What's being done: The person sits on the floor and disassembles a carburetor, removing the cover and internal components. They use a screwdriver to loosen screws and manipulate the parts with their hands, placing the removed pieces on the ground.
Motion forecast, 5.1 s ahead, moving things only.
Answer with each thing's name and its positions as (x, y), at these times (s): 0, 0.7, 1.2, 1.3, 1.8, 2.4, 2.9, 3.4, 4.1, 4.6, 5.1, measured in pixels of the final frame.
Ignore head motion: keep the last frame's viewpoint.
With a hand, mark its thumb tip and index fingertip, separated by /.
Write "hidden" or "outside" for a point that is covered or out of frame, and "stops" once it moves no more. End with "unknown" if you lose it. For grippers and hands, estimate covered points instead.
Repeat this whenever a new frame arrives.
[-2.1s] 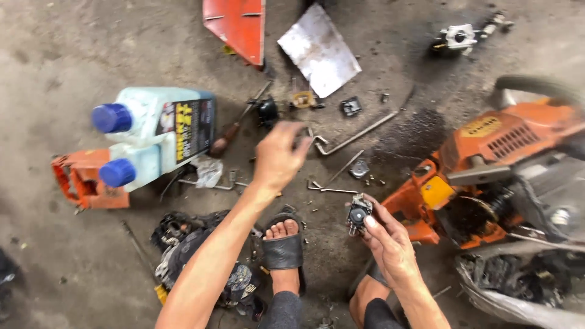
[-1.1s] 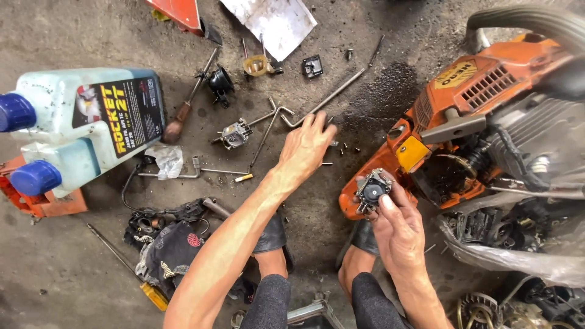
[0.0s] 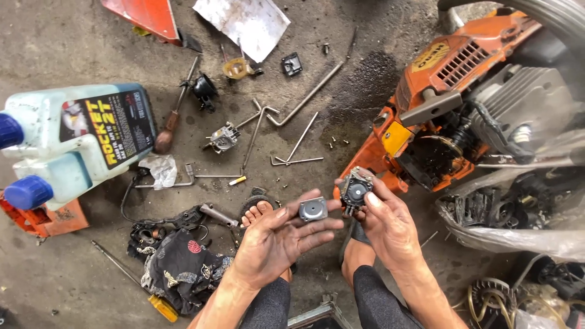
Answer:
small metal carburetor: (356, 190) (336, 196) (335, 203) (329, 209) (327, 208) (326, 209) (325, 211) (322, 231) (355, 202) (348, 203) (347, 205)
square metal carburetor cover: (313, 209) (343, 215) (332, 215) (330, 215) (327, 215) (325, 216) (325, 219) (323, 234) (355, 207) (347, 211) (346, 213)
left hand: (289, 211)/(320, 194) (343, 232)/(338, 221) (337, 234)/(344, 209) (333, 240)/(324, 204) (333, 229)/(311, 210) (335, 229)/(308, 211) (321, 229)/(316, 196) (318, 238)/(315, 222) (287, 168)/(285, 162) (328, 211)/(327, 211) (332, 209)/(329, 210)
right hand: (369, 196)/(355, 171) (359, 204)/(337, 180) (353, 208)/(329, 187) (355, 209)/(328, 188) (347, 222)/(328, 188) (342, 226)/(327, 187) (329, 227)/(325, 193) (324, 235)/(319, 217) (356, 212)/(359, 185) (345, 216)/(355, 187) (342, 220)/(355, 190)

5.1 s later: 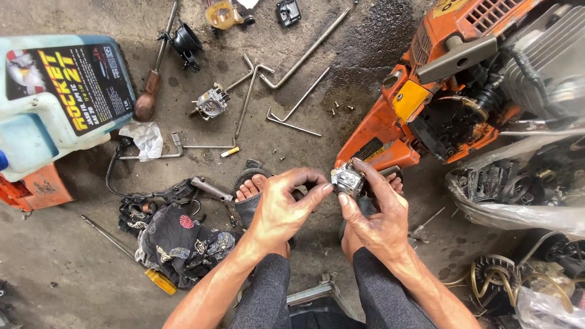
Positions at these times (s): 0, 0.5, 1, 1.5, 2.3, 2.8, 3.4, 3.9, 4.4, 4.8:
small metal carburetor: (347, 180) (348, 181) (347, 180) (346, 181) (344, 183) (345, 182) (343, 184) (334, 170) (358, 188) (342, 196)
square metal carburetor cover: (346, 189) (345, 189) (344, 189) (343, 190) (342, 192) (342, 190) (341, 193) (333, 176) (357, 194) (342, 201)
left hand: (330, 185)/(327, 186) (332, 183)/(330, 180) (333, 186)/(330, 184) (332, 185)/(332, 184) (330, 188)/(333, 185) (328, 187)/(332, 179) (330, 191)/(331, 183) (324, 179)/(319, 166) (259, 181)/(256, 176) (274, 157)/(271, 153)
right hand: (341, 197)/(357, 163) (343, 195)/(355, 161) (341, 197)/(357, 164) (340, 197)/(354, 163) (337, 199)/(350, 165) (339, 197)/(351, 163) (337, 199)/(348, 165) (330, 182)/(338, 150) (355, 199)/(365, 166) (338, 208)/(350, 175)

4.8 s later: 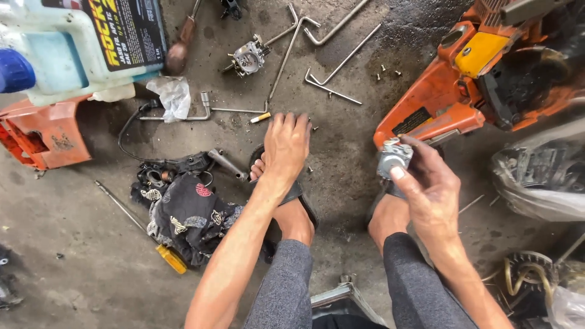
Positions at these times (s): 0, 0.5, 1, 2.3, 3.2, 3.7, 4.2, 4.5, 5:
small metal carburetor: (394, 159) (401, 172) (401, 183) (390, 179) (388, 171) (360, 140) (392, 126) (399, 136) (392, 155)
square metal carburetor cover: (393, 164) (400, 180) (397, 195) (386, 188) (384, 180) (356, 149) (390, 133) (399, 143) (386, 167)
left hand: (308, 125)/(305, 121) (336, 158)/(330, 156) (373, 199)/(372, 189) (378, 189)/(377, 181) (370, 177)/(367, 170) (338, 146)/(332, 141) (317, 134)/(314, 125) (332, 143)/(329, 142) (370, 172)/(369, 164)
right hand: (390, 171)/(403, 137) (396, 186)/(395, 149) (397, 202)/(406, 160) (385, 198)/(398, 159) (380, 192)/(396, 154) (354, 160)/(370, 117) (394, 138)/(397, 111) (404, 150)/(410, 122) (382, 177)/(406, 142)

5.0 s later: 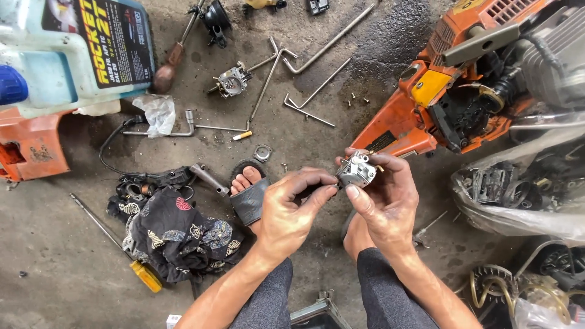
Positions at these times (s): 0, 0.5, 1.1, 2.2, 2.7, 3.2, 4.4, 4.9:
square metal carburetor cover: (351, 181) (349, 181) (349, 180) (366, 165) (352, 175) (345, 181) (345, 178) (343, 182)
left hand: (336, 185)/(335, 178) (333, 184)/(333, 178) (334, 185)/(339, 178) (291, 179)/(287, 169) (329, 191)/(333, 183) (332, 187)/(337, 184) (331, 188)/(337, 179) (331, 186)/(333, 182)
right hand: (347, 190)/(368, 160) (344, 191)/(365, 163) (346, 188)/(364, 162) (375, 172)/(376, 135) (359, 182)/(377, 162) (347, 191)/(371, 172) (346, 187)/(367, 169) (342, 192)/(368, 175)

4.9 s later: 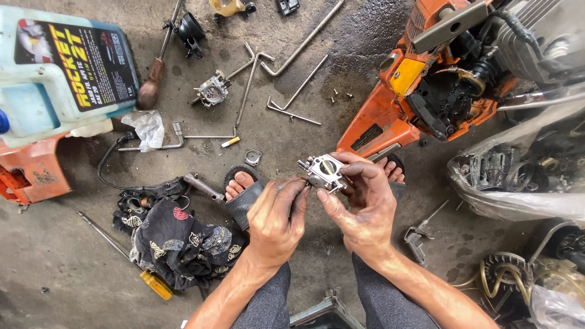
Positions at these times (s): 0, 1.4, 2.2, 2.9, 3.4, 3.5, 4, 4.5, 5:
small metal carburetor: (324, 173) (322, 177) (329, 176) (329, 172) (344, 148) (345, 148) (347, 159) (338, 170) (336, 173)
square metal carburetor cover: (317, 182) (315, 189) (322, 186) (322, 182) (344, 158) (354, 152) (349, 169) (335, 181) (333, 184)
left hand: (305, 186)/(306, 183) (300, 191)/(297, 186) (307, 194)/(306, 187) (311, 185)/(310, 182) (264, 185)/(263, 178) (270, 177)/(271, 175) (291, 181)/(291, 177) (319, 184)/(316, 180) (316, 184)/(314, 180)
right hand: (316, 192)/(342, 172) (316, 201)/(341, 181) (325, 199)/(345, 176) (323, 191)/(349, 171) (359, 156)/(353, 133) (359, 159)/(353, 132) (343, 177)/(349, 145) (326, 186)/(350, 154) (328, 190)/(348, 161)

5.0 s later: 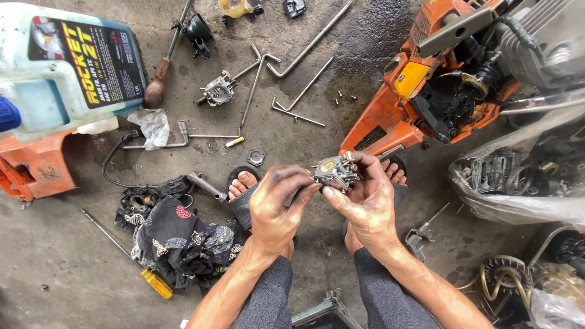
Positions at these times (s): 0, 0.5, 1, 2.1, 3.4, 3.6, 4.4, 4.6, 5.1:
small metal carburetor: (335, 173) (336, 175) (336, 175) (363, 147) (358, 130) (358, 131) (346, 134) (344, 138) (354, 139)
long yellow-handled screwdriver: (127, 254) (127, 254) (127, 254) hidden (257, 240) (252, 233) (237, 243) (239, 249) (253, 260)
left hand: (316, 183)/(314, 178) (315, 185)/(319, 182) (317, 186)/(316, 183) (152, 263)/(146, 255) (276, 235)/(265, 229) (272, 218)/(270, 233) (267, 218)/(263, 235) (271, 230)/(258, 225) (280, 228)/(274, 239)
right hand: (327, 189)/(348, 161) (326, 190)/(346, 161) (329, 192)/(347, 164) (334, 153)/(346, 117) (336, 139)/(367, 115) (333, 140)/(365, 117) (320, 140)/(353, 118) (318, 141)/(350, 119) (329, 148)/(359, 123)

